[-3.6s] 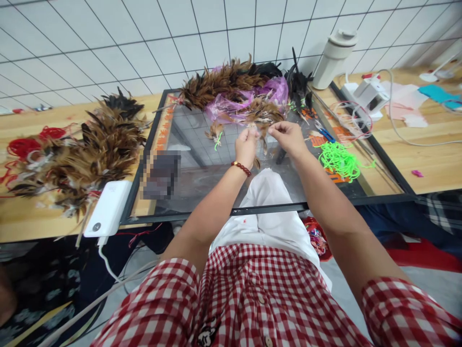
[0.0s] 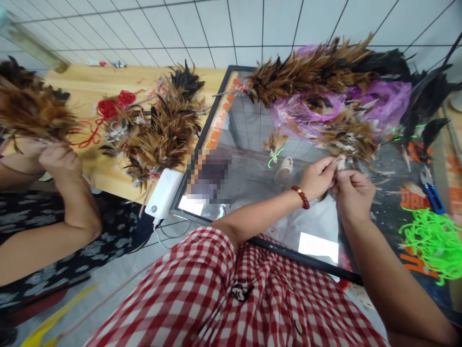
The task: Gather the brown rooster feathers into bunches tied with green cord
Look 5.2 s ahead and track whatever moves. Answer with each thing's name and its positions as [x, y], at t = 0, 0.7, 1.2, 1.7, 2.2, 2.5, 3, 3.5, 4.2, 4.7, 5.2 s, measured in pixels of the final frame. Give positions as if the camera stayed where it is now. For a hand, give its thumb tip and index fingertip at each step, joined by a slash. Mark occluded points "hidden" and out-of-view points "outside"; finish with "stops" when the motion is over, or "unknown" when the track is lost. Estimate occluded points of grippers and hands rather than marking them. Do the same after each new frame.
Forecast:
brown feather bunch: [337, 172] [347, 171] [335, 172] [331, 176] [337, 186] [334, 181] [331, 181] [336, 182] [338, 185] [339, 197] [341, 196]
left hand: [340, 161]/[341, 171] [356, 163]/[349, 170] [346, 154]/[342, 166] [338, 152]/[341, 161] [363, 168]/[346, 180] [363, 164]/[341, 175] [354, 161]/[341, 173] [360, 170]/[344, 179] [366, 175]/[348, 184] [367, 184]/[344, 190] [371, 178]/[357, 191]
right hand: [336, 171]/[334, 180] [352, 166]/[343, 178] [342, 167]/[335, 177] [345, 167]/[339, 171] [367, 169]/[352, 170] [386, 160]/[384, 161] [397, 166]/[392, 170] [364, 177]/[351, 177] [362, 177]/[352, 176] [367, 192]/[351, 175] [384, 184]/[371, 186]

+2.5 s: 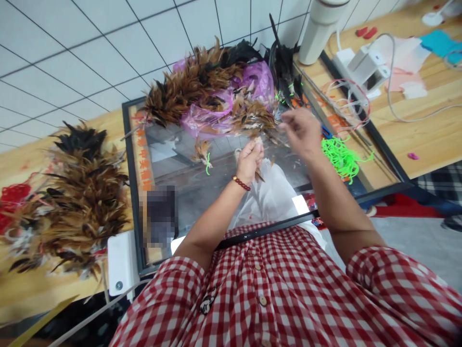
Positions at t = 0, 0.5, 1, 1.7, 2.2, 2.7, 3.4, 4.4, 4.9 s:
brown feather bunch: [258, 159] [257, 160] [262, 158] [264, 160] [264, 170] [264, 169] [262, 160] [274, 166] [270, 160]
short green cord: hidden hidden hidden hidden hidden hidden hidden [281, 165] [276, 149]
left hand: [265, 137]/[260, 152] [261, 137]/[259, 150] [269, 141]/[265, 153] [273, 143]/[269, 155] [277, 149]/[267, 162] [274, 144]/[275, 158] [265, 138]/[263, 150] [287, 160]/[276, 170] [275, 151]/[274, 163]
right hand: [276, 126]/[279, 126] [293, 123]/[293, 127] [274, 145]/[269, 148] [273, 145]/[268, 147] [271, 158]/[260, 150] [274, 148]/[276, 151] [307, 141]/[308, 141] [290, 154]/[287, 151] [271, 139]/[279, 141]

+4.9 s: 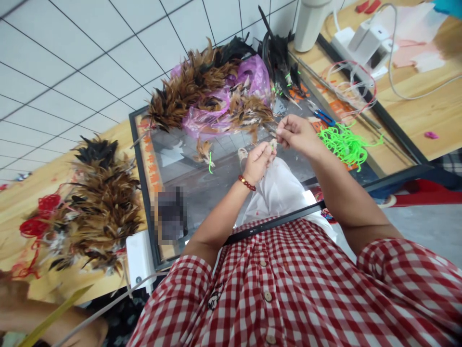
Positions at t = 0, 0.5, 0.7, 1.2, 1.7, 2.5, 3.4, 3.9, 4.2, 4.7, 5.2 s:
brown feather bunch: [269, 153] [261, 155] [268, 156] [264, 154] [260, 158] [271, 146] [279, 142] [275, 131] [270, 135] [258, 128] [251, 133]
short green cord: [274, 142] [265, 148] [266, 148] [268, 148] [265, 132] [262, 141] [267, 144] [263, 141] stops
left hand: [273, 144]/[273, 156] [264, 140]/[266, 150] [279, 149]/[272, 162] [266, 143]/[268, 144] [264, 136]/[264, 141] [256, 135]/[258, 149] [268, 143]/[268, 157] [263, 138]/[263, 150] [266, 137]/[265, 153] [268, 140]/[266, 144] [269, 140]/[264, 143]
right hand: [268, 132]/[277, 133] [269, 153]/[267, 155] [269, 147]/[267, 149] [270, 154]/[272, 157] [268, 137]/[266, 136] unknown

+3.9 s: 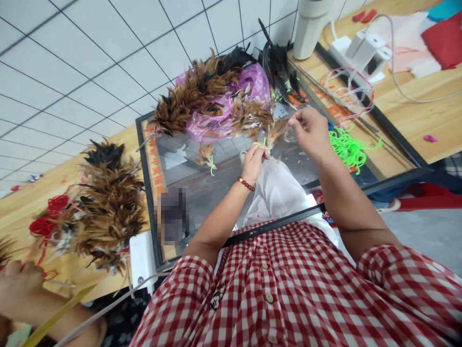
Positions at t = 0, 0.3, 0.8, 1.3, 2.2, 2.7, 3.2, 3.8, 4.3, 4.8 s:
brown feather bunch: [275, 135] [270, 138] [259, 132] [252, 137] [253, 138] [254, 140] [256, 140] [256, 140] [213, 143] [210, 153]
short green cord: [263, 145] [264, 145] [263, 144] [263, 146] [261, 149] [266, 145] [269, 143] [269, 145] [213, 143] [216, 168]
left hand: [263, 141]/[264, 153] [266, 141]/[265, 155] [268, 144]/[266, 147] [269, 143]/[265, 146] [265, 144]/[262, 144] [268, 146]/[262, 148] [266, 149]/[262, 152] [273, 152]/[269, 154] [271, 152]/[272, 153] unknown
right hand: [285, 120]/[286, 124] [274, 134]/[272, 129] [267, 149]/[266, 145] [271, 146]/[269, 148] [264, 146]/[265, 148] [269, 137]/[272, 139] [271, 136]/[277, 139] [267, 145]/[271, 143] [224, 147]/[225, 149] [230, 161]/[228, 162]

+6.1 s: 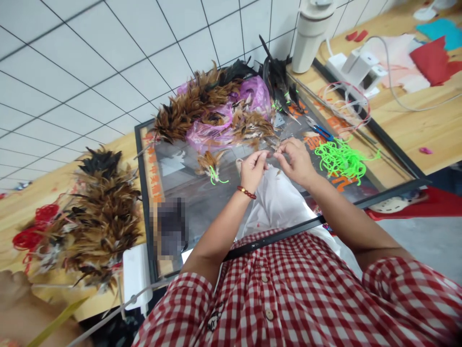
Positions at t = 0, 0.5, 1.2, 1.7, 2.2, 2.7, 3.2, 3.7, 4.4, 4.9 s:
left hand: [268, 151]/[269, 153] [261, 146]/[259, 153] [262, 148]/[260, 149] [267, 150]/[265, 155] [266, 149]/[262, 159] [269, 152]/[269, 160] [264, 152]/[266, 156] [261, 148]/[260, 154] [271, 155]/[270, 163] [268, 150]/[267, 156]
right hand: [275, 153]/[276, 157] [281, 148]/[278, 147] [279, 142]/[280, 147] [267, 155]/[265, 158] [267, 153]/[267, 150] [266, 153]/[269, 149] [278, 139]/[281, 146] [276, 143]/[278, 145] [273, 151]/[268, 151] [263, 161]/[265, 147]

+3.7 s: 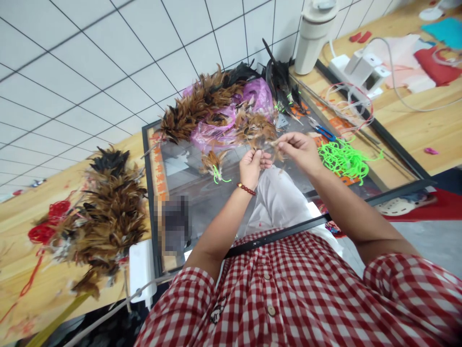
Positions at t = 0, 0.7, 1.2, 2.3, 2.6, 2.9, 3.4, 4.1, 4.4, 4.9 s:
small tuft of brown feathers: [261, 154] [269, 157] [269, 157] [277, 156] [276, 150] [275, 151] [271, 157] [273, 154] [273, 157] [269, 158]
left hand: [263, 147]/[262, 154] [273, 155]/[272, 162] [269, 150]/[269, 155] [284, 164]/[283, 169] [282, 159]/[282, 163] [276, 159]/[278, 161] [269, 155]/[272, 155] [270, 154]/[274, 155] [271, 155]/[274, 158] [268, 152]/[269, 154]
right hand: [277, 143]/[280, 145] [275, 151]/[270, 150] [264, 160]/[267, 147] [276, 161]/[283, 165] [273, 156]/[284, 159] [273, 158]/[274, 153] [271, 160]/[268, 134] [278, 145]/[283, 146] [272, 153]/[278, 150] [287, 156]/[284, 157]

